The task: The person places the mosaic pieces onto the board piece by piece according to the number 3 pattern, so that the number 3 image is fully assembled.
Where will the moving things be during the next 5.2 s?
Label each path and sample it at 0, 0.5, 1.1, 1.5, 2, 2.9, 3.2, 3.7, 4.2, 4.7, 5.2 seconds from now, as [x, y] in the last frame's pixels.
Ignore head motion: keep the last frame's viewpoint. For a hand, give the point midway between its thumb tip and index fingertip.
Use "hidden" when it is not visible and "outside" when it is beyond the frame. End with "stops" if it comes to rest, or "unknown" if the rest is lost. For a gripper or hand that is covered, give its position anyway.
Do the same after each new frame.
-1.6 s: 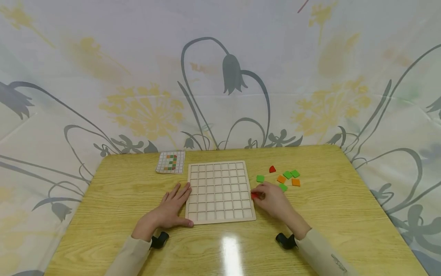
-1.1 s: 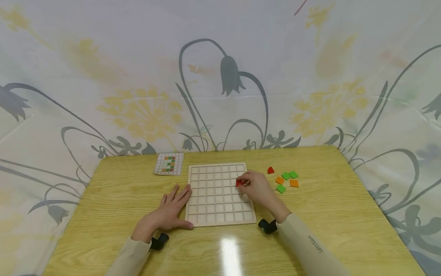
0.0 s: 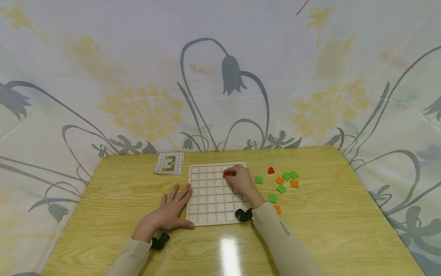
green square mosaic tile: [272, 199] [272, 199] [272, 199] [272, 199] [272, 199] [272, 199] [272, 199] [273, 198] [272, 197] [269, 193] [256, 187]
right hand: [227, 174] [226, 174] [228, 173] [230, 171] [236, 172] [267, 188] [271, 195] [271, 197] [271, 196] [268, 193] [255, 187]

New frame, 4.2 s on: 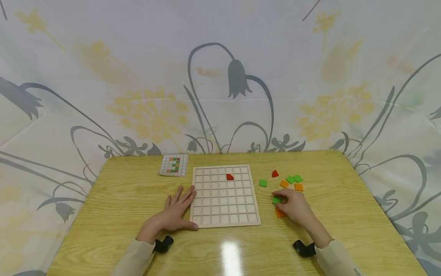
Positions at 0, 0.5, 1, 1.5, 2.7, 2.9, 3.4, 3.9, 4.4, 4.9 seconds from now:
green square mosaic tile: [276, 200] [273, 196] [260, 189] [241, 182] [222, 178] stops
right hand: [274, 199] [272, 195] [259, 189] [239, 182] [222, 178] [221, 178] [221, 177] [226, 171] [238, 169] [262, 172]

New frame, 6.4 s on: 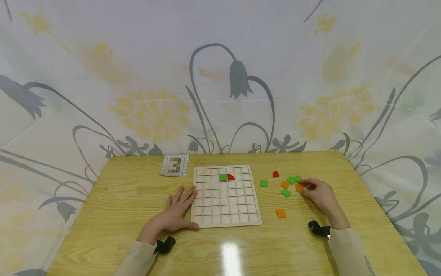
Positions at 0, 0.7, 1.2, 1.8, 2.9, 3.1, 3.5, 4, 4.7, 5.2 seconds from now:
orange square mosaic tile: [299, 188] [302, 188] [301, 189] [291, 189] [238, 180] [233, 178] [226, 179] [217, 179] stops
right hand: [300, 186] [300, 188] [300, 187] [290, 189] [238, 180] [234, 179] [226, 178] [218, 178] stops

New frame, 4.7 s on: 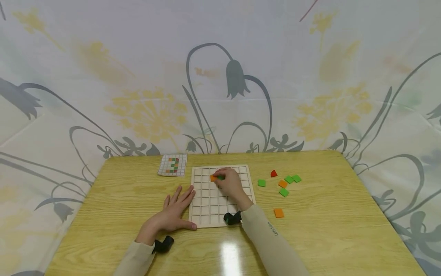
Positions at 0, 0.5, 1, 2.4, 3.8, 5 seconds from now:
green square mosaic tile: [261, 182] [261, 182] [261, 182] [261, 182] [259, 182] [236, 183]
right hand: [216, 178] [215, 178] [218, 175] [259, 181] [258, 182] [235, 184]

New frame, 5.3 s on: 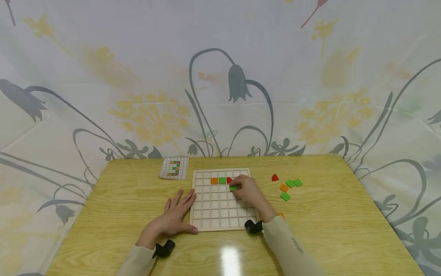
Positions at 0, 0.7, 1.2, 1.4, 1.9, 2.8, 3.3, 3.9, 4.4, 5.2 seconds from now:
right hand: [233, 189] [230, 188] [231, 188] [231, 187] [233, 186] [247, 184] [270, 184] [283, 184] stops

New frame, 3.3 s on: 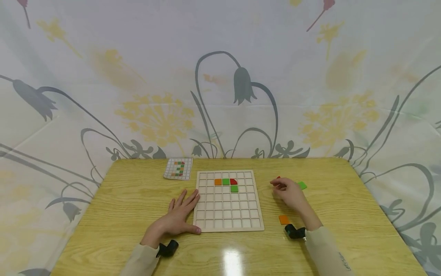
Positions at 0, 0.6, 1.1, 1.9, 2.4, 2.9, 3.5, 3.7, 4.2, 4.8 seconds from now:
orange square mosaic tile: [288, 190] [288, 190] [287, 190] [286, 190] [285, 190] [284, 189] [278, 189] [273, 190] [255, 196] [240, 197]
right hand: [273, 186] [287, 186] [288, 188] [285, 188] [285, 189] [284, 188] [278, 187] [272, 189] [254, 195] [239, 197]

